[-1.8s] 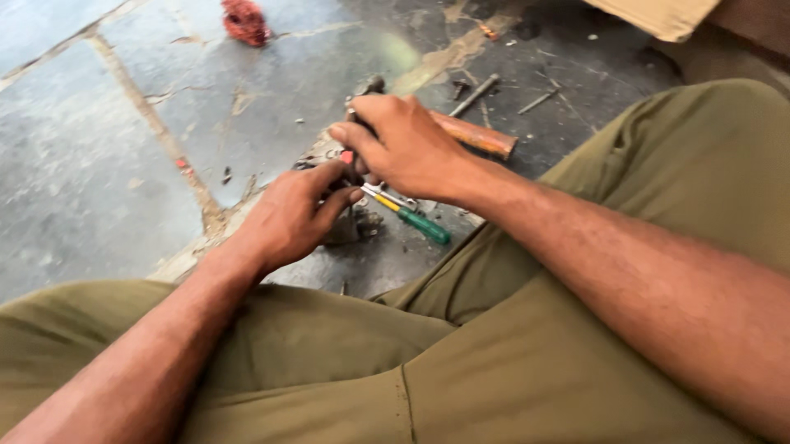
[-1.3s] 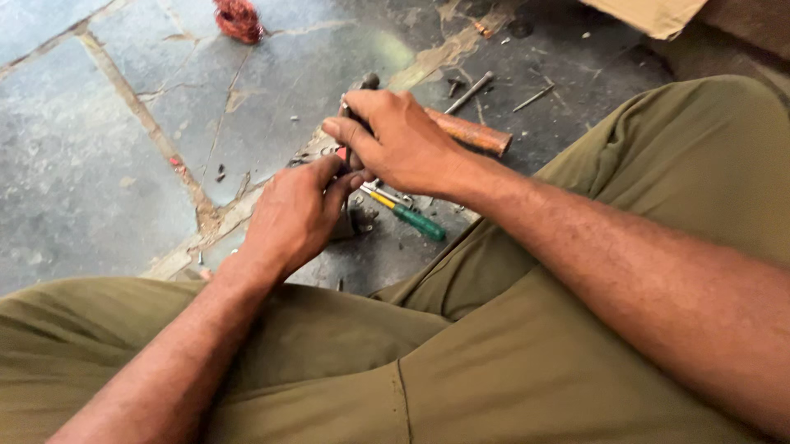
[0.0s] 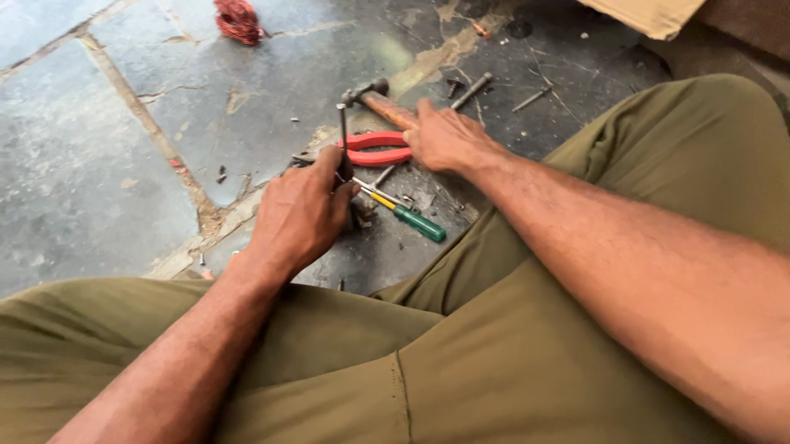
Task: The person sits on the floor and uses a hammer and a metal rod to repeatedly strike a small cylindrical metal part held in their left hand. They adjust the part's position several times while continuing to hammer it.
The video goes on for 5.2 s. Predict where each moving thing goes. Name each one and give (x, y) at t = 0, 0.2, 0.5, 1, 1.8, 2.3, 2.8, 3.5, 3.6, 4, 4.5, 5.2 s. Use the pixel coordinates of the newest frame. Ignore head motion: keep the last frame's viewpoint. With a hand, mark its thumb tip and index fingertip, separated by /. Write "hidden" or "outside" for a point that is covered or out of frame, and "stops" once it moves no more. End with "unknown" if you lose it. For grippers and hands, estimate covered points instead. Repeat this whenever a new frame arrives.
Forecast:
ball-peen hammer with wooden handle: (420, 127) (405, 121) (428, 82) (470, 132) (447, 149) (438, 150) (433, 169) (440, 130) (426, 157) (491, 114) (424, 179) (419, 169)
left hand: (353, 185)/(336, 166) (352, 178)/(336, 166) (347, 177)/(330, 173) (349, 171)/(336, 157) (354, 168)/(342, 154) (357, 165)/(343, 147) (358, 171)/(346, 151) (354, 171)/(345, 152) (354, 169)/(345, 150) (353, 173)/(345, 152) (353, 174)/(341, 160) (352, 173)/(340, 156)
right hand: (412, 134)/(430, 117) (398, 121)/(420, 133) (417, 30)/(418, 63) (463, 134)/(452, 120) (435, 165)/(422, 132) (431, 174)/(417, 129) (425, 189)/(419, 108) (421, 148)/(414, 60) (418, 170)/(408, 93) (427, 111)/(425, 30) (427, 197)/(412, 125) (414, 182)/(404, 119)

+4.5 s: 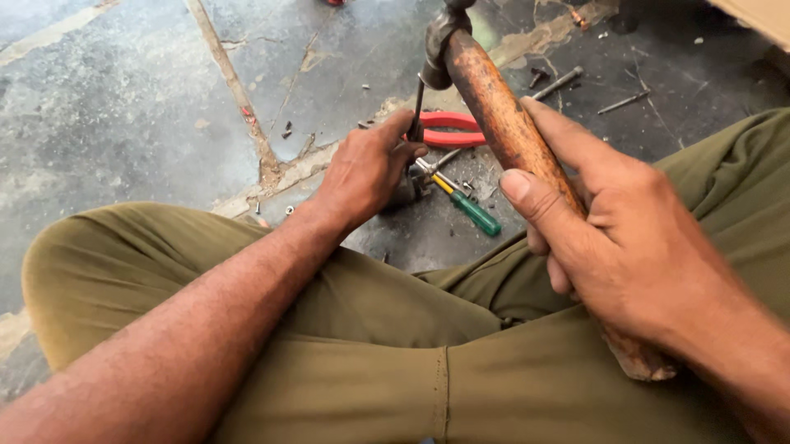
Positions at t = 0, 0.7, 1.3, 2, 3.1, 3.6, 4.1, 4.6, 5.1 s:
ball-peen hammer with wooden handle: (528, 160) (527, 146) (444, 59) (484, 63) (528, 56) (473, 54) (469, 48) (570, 59) (598, 109)
thin metal rod: (415, 126) (414, 126) (416, 129) (429, 144) (445, 130) (430, 136) (403, 130) (396, 130) (412, 137)
left hand: (422, 148)/(412, 131) (422, 147)/(411, 127) (424, 149)/(409, 129) (402, 205)/(410, 166) (402, 203)/(411, 160) (409, 196)/(408, 164) (421, 147)/(416, 133) (412, 149)/(404, 139) (423, 155)/(404, 150)
right hand: (515, 182)/(508, 103) (505, 163)/(501, 95) (414, 90)/(428, 35) (448, 72)/(480, 30) (489, 52)/(531, 9) (437, 80)/(482, 24) (425, 75)/(471, 28) (522, 8)/(532, 30) (548, 68)/(554, 80)

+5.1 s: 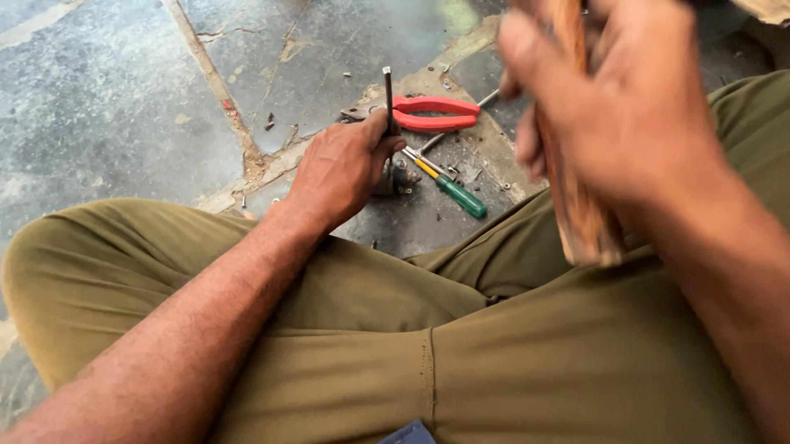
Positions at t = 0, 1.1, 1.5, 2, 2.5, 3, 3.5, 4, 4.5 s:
ball-peen hammer with wooden handle: (565, 80) (512, 149) (519, 136) (499, 154) (642, 79) (518, 130) (532, 113) (538, 97) (491, 137)
right hand: (513, 40)/(522, 53) (491, 180)/(506, 77) (503, 168)/(524, 65) (497, 191)/(506, 94) (630, 9)/(571, 44) (499, 159)/(517, 56) (511, 140)/(537, 24) (511, 111)/(515, 8) (457, 169)/(462, 123)

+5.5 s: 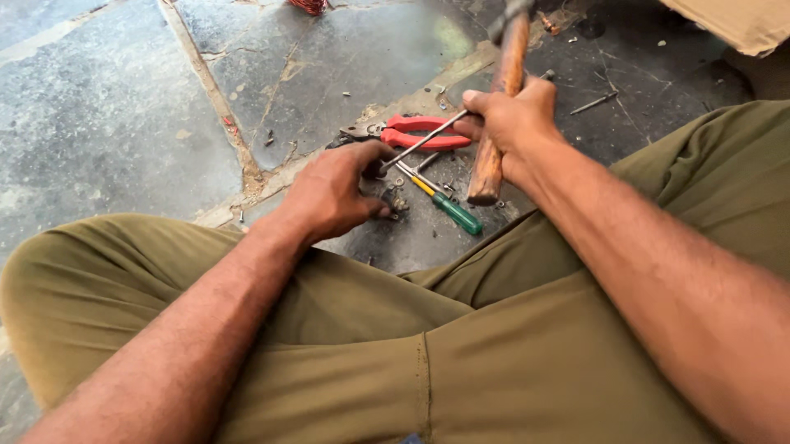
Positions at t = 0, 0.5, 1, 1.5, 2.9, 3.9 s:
ball-peen hammer with wooden handle: (502, 99) (474, 82) (601, 99) (566, 108) (467, 189) (488, 168)
thin metal rod: (426, 138) (368, 126) (377, 140) (378, 139) (382, 153) (384, 155)
left hand: (384, 210)/(391, 158) (378, 154)/(376, 149) (388, 164)/(377, 153) (387, 163)/(378, 145) (388, 177)/(389, 133) (388, 172)/(385, 152)
right hand: (470, 93)/(491, 85) (422, 79)/(457, 36) (552, 53)/(575, 47) (517, 70)/(545, 53) (442, 213)/(450, 95) (464, 191)/(476, 71)

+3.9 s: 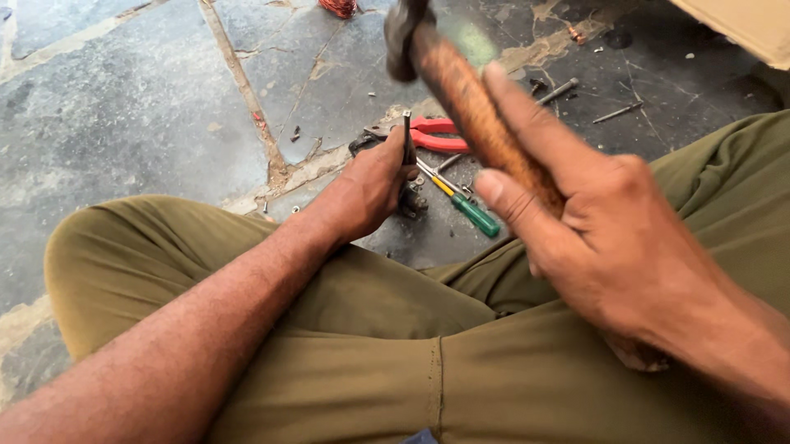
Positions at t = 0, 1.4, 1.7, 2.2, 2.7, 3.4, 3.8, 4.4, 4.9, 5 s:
ball-peen hammer with wooden handle: (510, 160) (679, 54) (514, 153) (499, 179) (492, 123) (491, 136) stops
thin metal rod: (406, 150) (407, 151) (405, 153) (406, 155) (361, 120) (389, 122) (379, 125) (387, 131) (350, 112) (353, 114)
small cylindrical metal part: (407, 201) (407, 201) (407, 201) (407, 201) (407, 201) (407, 201) (407, 201) (407, 201) (391, 186) (387, 186)
left hand: (408, 168)/(407, 148) (408, 169)/(405, 145) (409, 167)/(409, 140) (404, 162)/(419, 142) (385, 141)/(379, 138) (398, 147)/(393, 142) (388, 147)/(385, 145) (396, 154)/(391, 148) (367, 124)/(358, 124) (371, 127)/(362, 126)
right hand: (486, 181)/(503, 67) (592, 116)/(608, 121) (503, 177)/(514, 68) (480, 195)/(485, 112) (474, 128)/(489, 102) (482, 150)/(493, 125) (485, 151)/(496, 126) (483, 151)/(495, 125) (403, 226)/(406, 165) (404, 216)/(409, 168)

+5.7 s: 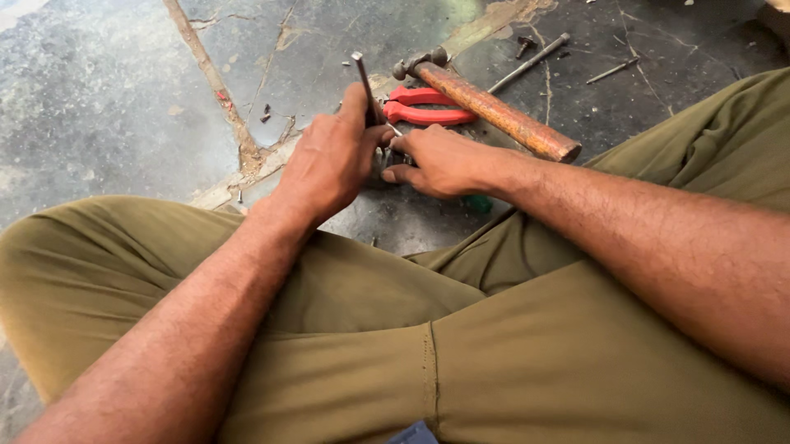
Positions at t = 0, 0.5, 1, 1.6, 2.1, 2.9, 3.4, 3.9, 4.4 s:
ball-peen hammer with wooden handle: (484, 105) (484, 105) (474, 111) (547, 75) (494, 121) (493, 119) (551, 49) (487, 151) (537, 116)
thin metal rod: (372, 109) (386, 112) (392, 117) (391, 114) (386, 113) (386, 114) (385, 112) (379, 132) (360, 87)
left hand: (380, 129)/(365, 113) (390, 130)/(382, 123) (396, 135)/(394, 117) (395, 137)/(389, 122) (392, 134)/(382, 123) (390, 136)/(386, 123) (391, 135)/(382, 126) (387, 143)/(394, 121) (371, 122)/(372, 121)
right hand: (388, 178)/(394, 155) (407, 164)/(402, 144) (451, 120)/(466, 81) (505, 79)/(517, 5) (463, 133)/(459, 33) (463, 125)/(462, 19) (478, 82)/outside (458, 156)/(459, 65) (497, 122)/(498, 27)

